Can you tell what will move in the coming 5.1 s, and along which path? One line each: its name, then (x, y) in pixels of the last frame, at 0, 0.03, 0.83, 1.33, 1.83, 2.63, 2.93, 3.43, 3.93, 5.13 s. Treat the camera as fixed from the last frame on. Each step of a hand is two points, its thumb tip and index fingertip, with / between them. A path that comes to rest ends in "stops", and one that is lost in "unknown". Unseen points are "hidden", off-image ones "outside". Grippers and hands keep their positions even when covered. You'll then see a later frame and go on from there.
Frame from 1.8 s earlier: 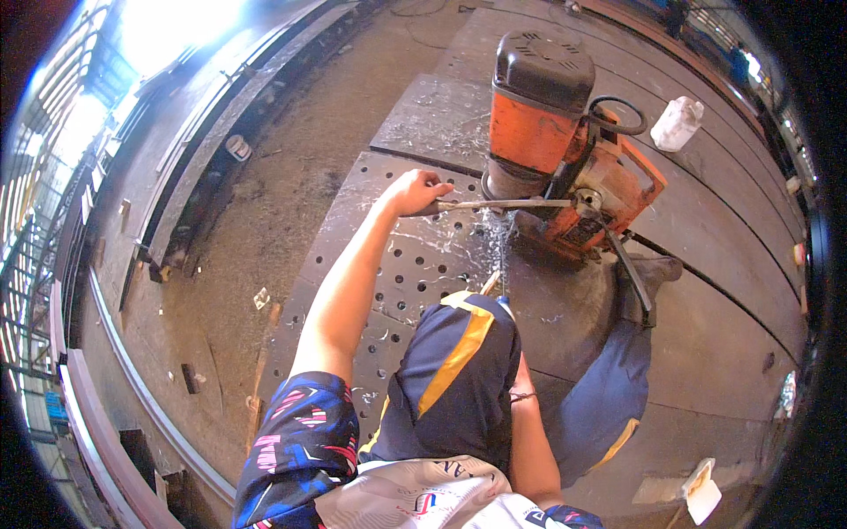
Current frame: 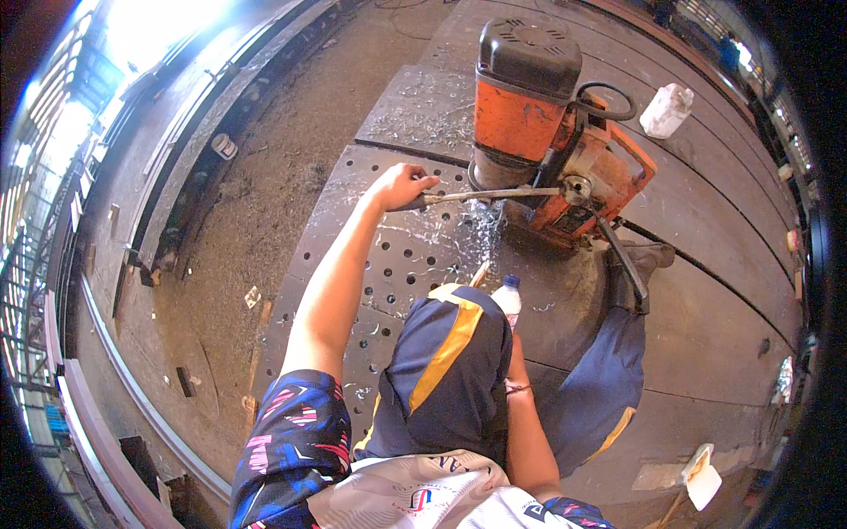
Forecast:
left hand: (436, 180)/(423, 184) (436, 181)/(423, 184) (435, 181)/(423, 183) (434, 182)/(424, 184) (436, 183)/(423, 185) (436, 184)/(423, 186) (438, 184)/(425, 187) (437, 184)/(425, 188) (436, 177)/(421, 182) (446, 213)/(415, 207)
right hand: (486, 337)/(489, 322) (486, 337)/(488, 322) (486, 337)/(481, 343) (487, 336)/(482, 343) (486, 338)/(482, 339) (485, 336)/(481, 332) (488, 340)/(482, 338) (486, 338)/(481, 337) (485, 333)/(486, 322) (485, 334)/(489, 317)

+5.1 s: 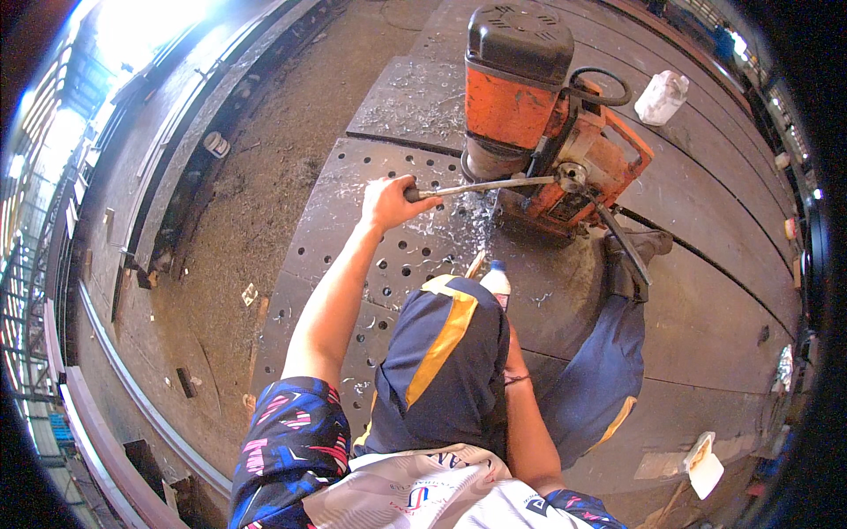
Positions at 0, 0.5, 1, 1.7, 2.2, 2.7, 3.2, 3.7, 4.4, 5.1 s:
right hand: (483, 325)/(486, 307) (480, 329)/(485, 307) (487, 322)/(483, 315) (487, 326)/(479, 324) (485, 325)/(480, 319) (485, 327)/(479, 323) (486, 327)/(478, 327) (486, 325)/(478, 329) (484, 325)/(483, 315) (484, 326)/(480, 320)

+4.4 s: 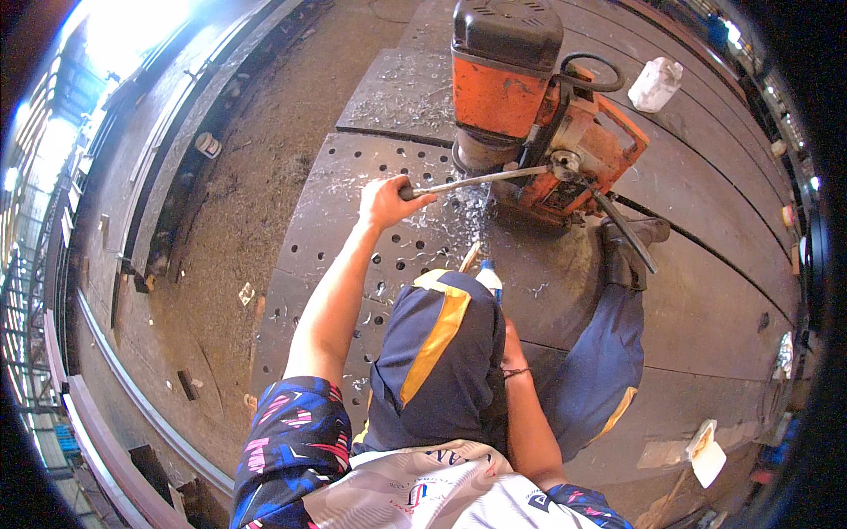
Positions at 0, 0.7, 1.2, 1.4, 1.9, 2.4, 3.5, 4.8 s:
plastic squeeze bottle with blue cap: (491, 282) (490, 282) (492, 280) (494, 280) (490, 283) (490, 283) (490, 284) (485, 298)

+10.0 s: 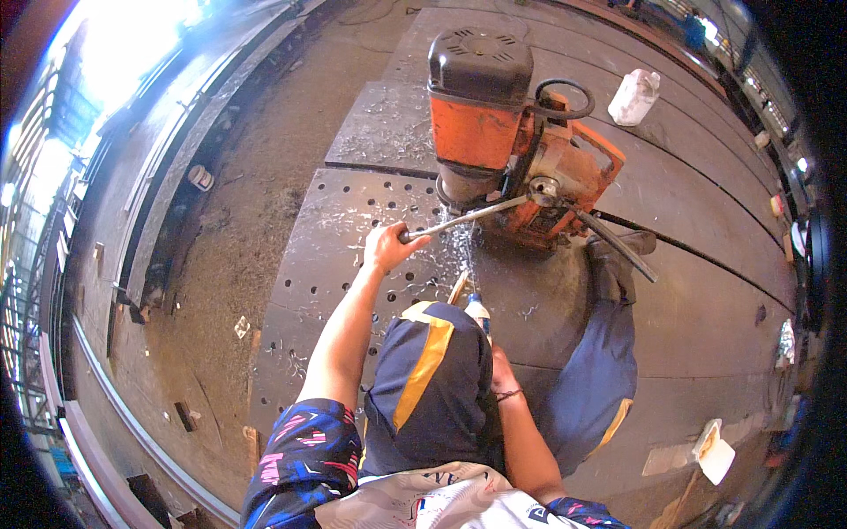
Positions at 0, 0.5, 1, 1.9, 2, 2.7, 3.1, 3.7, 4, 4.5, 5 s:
left hand: (429, 241)/(402, 239) (429, 242)/(404, 240) (432, 242)/(406, 243) (433, 243)/(408, 242) (433, 243)/(408, 242) (434, 242)/(408, 244) (435, 243)/(409, 243) (435, 243)/(410, 243) (435, 244)/(411, 243) (437, 243)/(419, 242) (436, 245)/(420, 243)

